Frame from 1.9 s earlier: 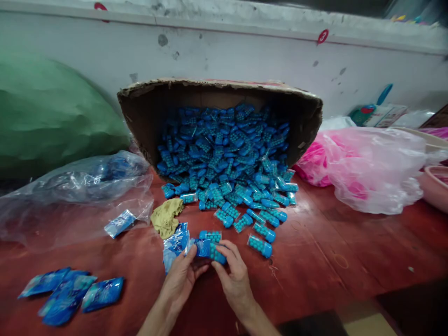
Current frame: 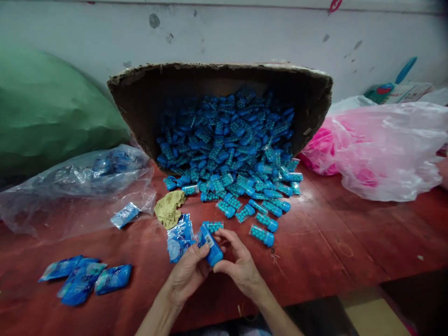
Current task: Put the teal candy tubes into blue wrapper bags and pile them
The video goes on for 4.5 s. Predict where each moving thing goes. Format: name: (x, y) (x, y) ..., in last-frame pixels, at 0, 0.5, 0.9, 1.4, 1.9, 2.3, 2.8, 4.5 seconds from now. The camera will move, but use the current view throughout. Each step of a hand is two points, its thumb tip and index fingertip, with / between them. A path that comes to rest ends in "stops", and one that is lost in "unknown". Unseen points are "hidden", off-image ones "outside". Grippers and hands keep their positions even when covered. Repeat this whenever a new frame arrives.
blue wrapper bag: (209, 245) (213, 242) (215, 240) (217, 237) (235, 225) (235, 224) (87, 240) (87, 240)
teal candy tube: (214, 253) (218, 248) (219, 245) (222, 243) (236, 236) (234, 234) hidden hidden
blue wrapper bag: (179, 249) (179, 249) (179, 249) (179, 249) (179, 249) (179, 249) (179, 249) (189, 242)
left hand: (212, 244)/(215, 238) (218, 239)/(220, 236) (218, 239)/(219, 233) (221, 232)/(223, 231) (234, 233)/(236, 232) (231, 229)/(235, 228) (122, 260)/(132, 252) (177, 242)/(171, 232)
right hand: (212, 266)/(218, 232) (218, 257)/(219, 230) (221, 252)/(223, 228) (223, 253)/(226, 230) (235, 244)/(231, 225) (248, 230)/(238, 222) (190, 256)/(188, 242) (203, 246)/(201, 250)

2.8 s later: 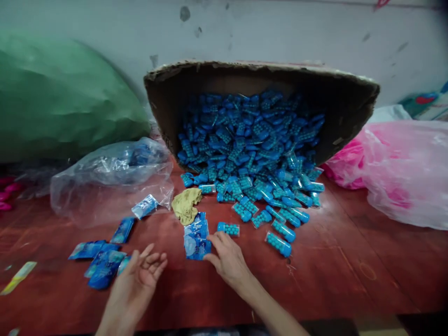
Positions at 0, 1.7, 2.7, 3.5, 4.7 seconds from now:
blue wrapper bag: (197, 248) (206, 240) (221, 246) (211, 235) (213, 235)
teal candy tube: (228, 229) (228, 229) (228, 229) (236, 229) (237, 239)
left hand: (145, 250)/(154, 244) (197, 240)/(190, 230) (225, 240)/(223, 244) (212, 231)/(212, 239) (214, 230)/(214, 241)
right hand: (207, 255)/(206, 241) (219, 247)/(217, 250) (229, 239)/(230, 250) (230, 226)/(237, 221) (243, 233)/(238, 227)

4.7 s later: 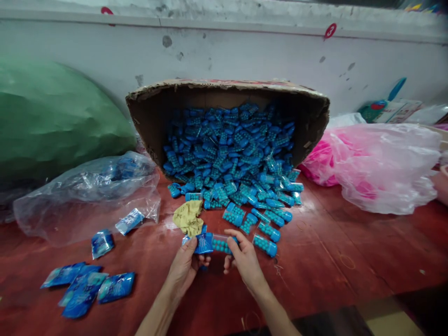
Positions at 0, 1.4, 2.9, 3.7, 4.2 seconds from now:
blue wrapper bag: (200, 244) (210, 240) (213, 245) stops
teal candy tube: (223, 245) (226, 246) (221, 253) (218, 253) (221, 247)
left hand: (199, 237)/(201, 249) (207, 237)/(206, 237) (218, 243)/(223, 241) (217, 247)/(220, 241) (221, 243)/(223, 241)
right hand: (227, 236)/(224, 232) (226, 240)/(223, 237) (224, 263)/(218, 233) (220, 260)/(218, 234) (221, 255)/(218, 239)

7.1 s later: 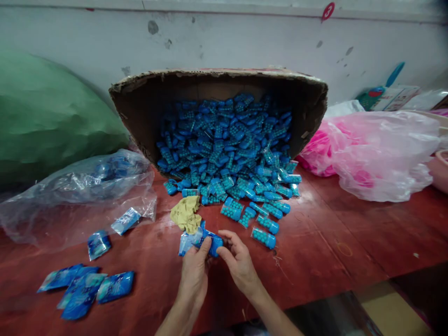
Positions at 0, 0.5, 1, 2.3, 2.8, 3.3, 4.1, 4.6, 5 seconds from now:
blue wrapper bag: (209, 242) (209, 243) (164, 235) (128, 232) stops
teal candy tube: (216, 246) (217, 249) (171, 238) hidden hidden hidden hidden hidden hidden
blue wrapper bag: hidden hidden hidden hidden hidden (203, 247) (207, 244) (208, 242) (211, 234)
left hand: (213, 238)/(210, 238) (213, 242)/(214, 241) (162, 232)/(169, 235) (217, 246)/(204, 231) (180, 213)/(181, 216) (179, 216)/(180, 217) (200, 252)/(191, 237) (210, 246)/(212, 247) (212, 229)/(213, 235)
right hand: (218, 250)/(218, 234) (219, 251)/(217, 233) (215, 242)/(212, 232) (236, 217)/(232, 207) (187, 216)/(189, 218) (202, 228)/(202, 221) (220, 249)/(212, 244) (215, 242)/(215, 249) (220, 226)/(220, 239)

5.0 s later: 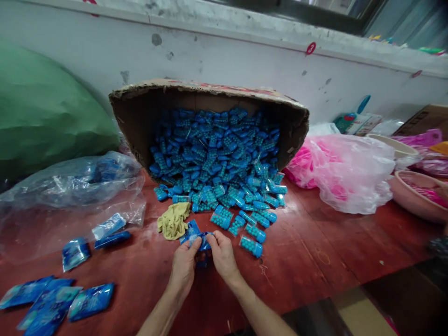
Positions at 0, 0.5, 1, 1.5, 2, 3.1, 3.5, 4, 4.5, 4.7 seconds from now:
blue wrapper bag: (201, 242) (196, 242) (195, 240) (195, 241) (198, 243) (201, 244) (205, 247) (123, 250) (104, 256) (104, 256)
teal candy tube: (220, 221) (219, 224) (216, 239) (216, 244) (213, 248) (208, 256) (211, 255) hidden hidden hidden
left hand: (202, 237)/(202, 242) (193, 237)/(193, 248) (191, 236)/(192, 246) (191, 235)/(192, 246) (195, 237)/(194, 241) (203, 247)/(208, 239) (207, 247)/(210, 242) (112, 259)/(136, 244) (184, 233)/(184, 223) (182, 228)/(183, 219)
right hand: (210, 234)/(209, 247) (219, 228)/(218, 223) (217, 240)/(215, 231) (217, 244)/(212, 235) (213, 245)/(210, 236) (210, 262)/(211, 231) (212, 256)/(212, 231) (208, 243)/(204, 237) (193, 230)/(189, 222) (190, 228)/(189, 226)

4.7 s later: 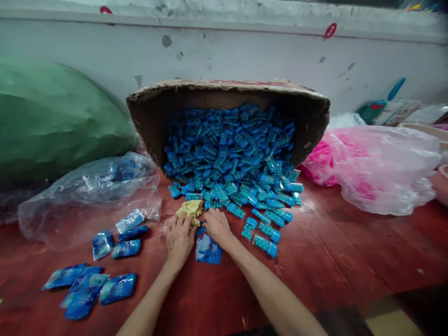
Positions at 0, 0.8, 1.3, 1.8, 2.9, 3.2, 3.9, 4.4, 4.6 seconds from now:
blue wrapper bag: (209, 249) (215, 243) (217, 242) (212, 248) (214, 246) (219, 252) (214, 244) (214, 243) (211, 241)
teal candy tube: (249, 229) (249, 229) (249, 229) (238, 230) (239, 231) (229, 234) (244, 236) (236, 244) (233, 246)
left hand: (196, 225)/(196, 216) (217, 241)/(214, 247) (220, 237)/(220, 247) (210, 237)/(208, 253) (211, 236)/(211, 249) (221, 242)/(219, 247) (210, 237)/(208, 246) stops
right hand: (204, 225)/(203, 223) (216, 240)/(220, 245) (224, 237)/(225, 249) (240, 234)/(240, 226) (238, 228)/(238, 223) (223, 239)/(227, 229) (243, 235)/(243, 227) (234, 249)/(232, 237) (233, 249)/(231, 238)

